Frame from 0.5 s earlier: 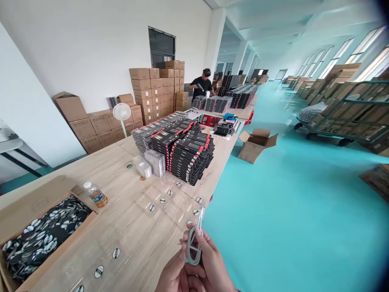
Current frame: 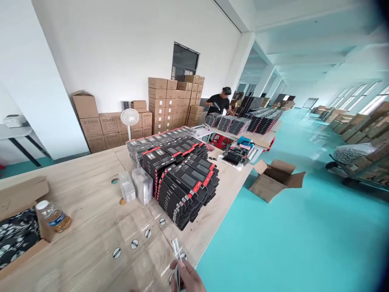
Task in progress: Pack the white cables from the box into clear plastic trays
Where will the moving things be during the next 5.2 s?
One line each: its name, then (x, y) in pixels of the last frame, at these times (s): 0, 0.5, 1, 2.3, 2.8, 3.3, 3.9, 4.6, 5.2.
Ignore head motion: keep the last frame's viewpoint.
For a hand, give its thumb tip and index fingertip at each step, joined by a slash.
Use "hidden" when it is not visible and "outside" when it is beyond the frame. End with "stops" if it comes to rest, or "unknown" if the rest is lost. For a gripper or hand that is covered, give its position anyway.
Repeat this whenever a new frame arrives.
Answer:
coiled white cable: (177, 268) (170, 252) (135, 253) (114, 285) outside (105, 291) (104, 291) (98, 286) (89, 289)
clear plastic tray: (167, 272) (167, 272) (126, 272) (121, 269) (116, 272) (116, 270) (117, 268) (114, 264) (110, 263)
right hand: (181, 257)/(171, 269) (162, 257)/(165, 257) (123, 262)/(129, 262) (105, 271)/(109, 276) (90, 282)/(97, 284) (91, 278)/(98, 282) (93, 281)/(98, 287) (103, 265)/(102, 268) (91, 265)/(95, 275)

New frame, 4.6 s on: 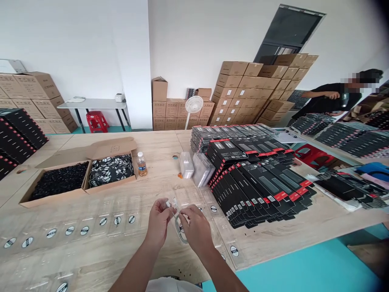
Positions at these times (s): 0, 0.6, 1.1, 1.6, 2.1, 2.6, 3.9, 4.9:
coiled white cable: (179, 225) (179, 222) (182, 226) (179, 217) (175, 217) (177, 221) (176, 220) (179, 225)
left hand: (174, 207)/(169, 201) (178, 201)/(177, 198) (182, 201)/(177, 201) (171, 194)/(170, 197) (168, 194)/(166, 196) (176, 195)/(174, 199) (174, 198)/(171, 197) (181, 209)/(180, 202)
right hand: (181, 213)/(179, 215) (181, 208)/(180, 216) (180, 210)/(183, 217) (191, 224)/(185, 214) (183, 222)/(183, 208) (184, 220)/(184, 204) (176, 232)/(174, 210) (190, 216)/(184, 208)

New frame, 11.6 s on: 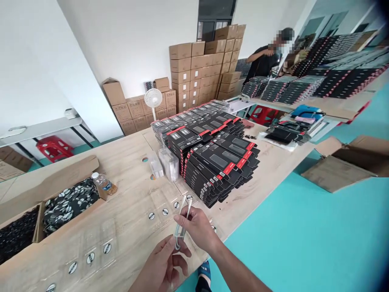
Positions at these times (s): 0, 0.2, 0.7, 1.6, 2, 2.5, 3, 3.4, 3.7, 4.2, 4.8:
coiled white cable: (181, 225) (162, 223) (147, 219) (145, 220) (145, 220) (172, 212) (174, 223) (153, 215) (159, 216) (148, 242) (142, 245)
clear plastic tray: (149, 210) (149, 210) (149, 210) (149, 210) (149, 210) (149, 210) (149, 210) (144, 220) (143, 222) (148, 229) (146, 232)
left hand: (174, 235)/(182, 248) (153, 229)/(155, 249) (134, 218)/(132, 240) (143, 217)/(145, 235) (138, 223)/(142, 239) (150, 229)/(158, 234) (148, 219)/(144, 228) (139, 225)/(138, 232) (130, 219)/(124, 211) (134, 226)/(134, 222) (127, 221)/(129, 226)
right hand: (175, 216)/(182, 223) (175, 203)/(165, 207) (142, 217)/(147, 229) (144, 209)/(143, 214) (139, 214)/(141, 203) (167, 200)/(168, 201) (168, 211)/(170, 217) (146, 219)/(151, 219) (153, 214)/(155, 217) (137, 228)/(144, 236) (134, 232)/(139, 240)

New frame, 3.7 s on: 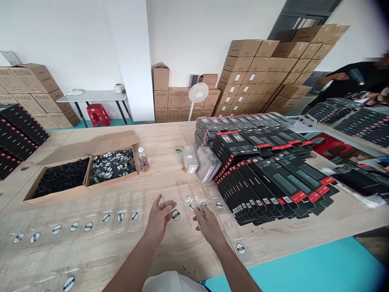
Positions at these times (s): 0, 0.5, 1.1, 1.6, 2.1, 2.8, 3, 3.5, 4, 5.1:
coiled white cable: (200, 214) (189, 234) (183, 235) (181, 227) (185, 225) (187, 230) (187, 232) (183, 219) (180, 219) (178, 226)
clear plastic tray: (173, 210) (182, 221) (179, 222) (179, 220) (182, 222) (185, 224) (185, 226) (181, 217) (179, 217) (178, 223)
left hand: (172, 204)/(162, 193) (180, 214)/(178, 210) (174, 206)/(172, 211) (174, 202)/(171, 203) (176, 205)/(175, 200) (181, 210)/(179, 207) (183, 208)/(179, 206) (171, 197)/(169, 200) (167, 194)/(167, 197) (178, 201)/(176, 204)
right hand: (194, 209)/(194, 213) (180, 216)/(184, 226) (176, 218)/(179, 228) (182, 215)/(182, 218) (184, 211)/(183, 216) (181, 216)/(184, 222) (181, 216)/(184, 223) (192, 227)/(188, 221) (189, 224)/(187, 210) (180, 218)/(177, 207)

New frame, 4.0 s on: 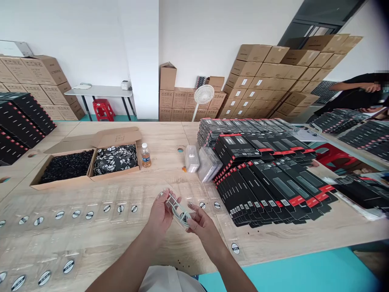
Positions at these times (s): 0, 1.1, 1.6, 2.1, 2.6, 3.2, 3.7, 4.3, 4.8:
coiled white cable: (180, 213) (177, 219) (178, 208) (182, 214) (181, 204) (179, 214) (178, 227) (171, 231) (161, 236)
clear plastic tray: (179, 211) (177, 216) (177, 206) (181, 212) (181, 202) (180, 212) (178, 224) (171, 229) (162, 235)
left hand: (169, 189)/(168, 191) (179, 196)/(177, 199) (175, 188)/(172, 191) (183, 192)/(179, 197) (184, 193)/(180, 182) (183, 204)/(183, 194) (183, 206)/(184, 203) (171, 211)/(168, 204) (154, 241)/(148, 229)
right hand: (188, 217)/(187, 205) (179, 213)/(177, 202) (183, 201)/(179, 200) (180, 208)/(180, 194) (185, 209)/(184, 212) (190, 206)/(186, 206) (188, 209)/(186, 203) (178, 220)/(178, 215) (172, 229)/(172, 224)

